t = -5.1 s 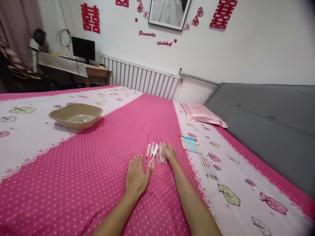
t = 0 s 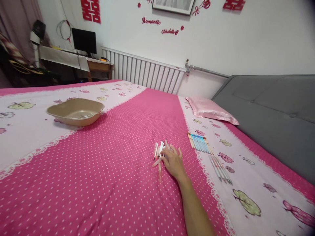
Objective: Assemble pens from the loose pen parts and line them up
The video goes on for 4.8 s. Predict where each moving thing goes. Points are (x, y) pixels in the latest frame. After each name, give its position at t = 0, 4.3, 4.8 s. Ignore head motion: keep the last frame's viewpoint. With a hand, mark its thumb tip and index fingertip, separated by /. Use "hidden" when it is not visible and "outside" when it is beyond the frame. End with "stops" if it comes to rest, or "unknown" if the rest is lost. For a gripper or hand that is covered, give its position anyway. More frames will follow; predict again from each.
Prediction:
right hand: (163, 156)/(160, 155) (181, 153)/(178, 147) (177, 155)/(175, 155)

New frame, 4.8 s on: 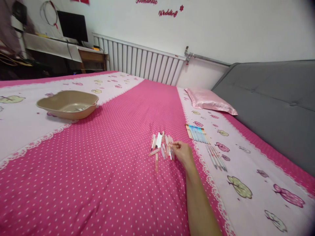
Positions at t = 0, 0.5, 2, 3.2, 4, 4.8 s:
white pen refill: (153, 141) (153, 141) (153, 141) (153, 141) (148, 138) (142, 152)
right hand: (173, 146)/(172, 145) (164, 155)/(166, 153) (150, 149)/(149, 143) (147, 157)/(149, 153) (155, 143)/(154, 145) (144, 162)/(144, 157)

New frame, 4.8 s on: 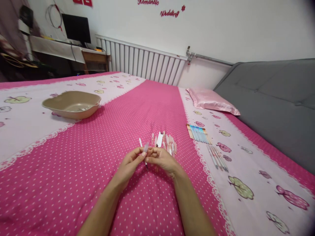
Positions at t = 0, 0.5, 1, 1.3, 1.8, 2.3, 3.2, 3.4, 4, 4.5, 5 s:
translucent lilac pen grip section: (146, 149) (146, 149) (153, 154) (153, 154) (153, 154) (150, 153) (143, 149) stops
white pen refill: (143, 151) (168, 137) (173, 134) (169, 135) (164, 138) (153, 144) (144, 143) stops
left hand: (148, 152)/(152, 150) (148, 152)/(151, 153) (154, 157)/(156, 160) (155, 158)/(156, 159) (155, 158)/(156, 161) (154, 156)/(156, 160) (145, 152)/(148, 153) stops
right hand: (144, 161)/(145, 156) (163, 140)/(171, 129) (169, 138)/(184, 121) (165, 140)/(179, 122) (161, 142)/(171, 124) (156, 145)/(154, 134) (178, 147)/(177, 143) (175, 147)/(177, 141) (173, 150)/(174, 140) (175, 149)/(174, 145) unknown

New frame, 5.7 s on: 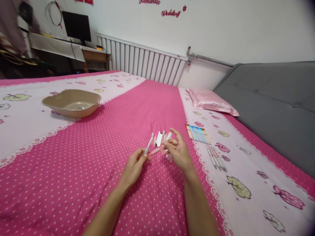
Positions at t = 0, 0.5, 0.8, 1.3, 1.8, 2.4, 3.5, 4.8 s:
translucent lilac pen grip section: (146, 151) (153, 155) (153, 156) (154, 156) (154, 156) (153, 157) (154, 157) (154, 166)
white pen refill: (149, 145) (157, 150) (158, 151) (158, 150) (157, 150) (156, 151) hidden hidden
pale pink pen barrel: (168, 138) (175, 133) (173, 134) (169, 135) (164, 136) (163, 137) stops
left hand: (148, 154)/(151, 155) (153, 158)/(156, 163) (153, 159)/(157, 162) (153, 159)/(157, 163) (153, 159)/(157, 165) (152, 159)/(159, 160) (155, 160)/(161, 159) (154, 162)/(162, 164)
right hand: (164, 142)/(169, 129) (172, 137)/(179, 123) (170, 137)/(177, 124) (165, 140)/(171, 125) (160, 143)/(165, 127) (160, 143)/(164, 127) (158, 147)/(158, 134) (159, 149)/(156, 139)

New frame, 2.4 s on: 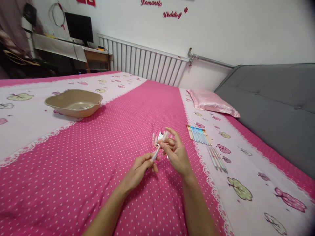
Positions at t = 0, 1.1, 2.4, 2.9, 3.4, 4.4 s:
translucent lilac pen grip section: (154, 157) (155, 158) (155, 166) stops
left hand: (153, 159)/(160, 160) (156, 160)/(162, 159) (155, 162)/(163, 164) (160, 166)/(163, 162) (156, 162)/(161, 165) (155, 161)/(162, 164)
right hand: (162, 144)/(166, 128) (159, 148)/(159, 134) (160, 149)/(157, 139) (156, 152)/(160, 147) (160, 147)/(157, 136) (161, 146)/(157, 136)

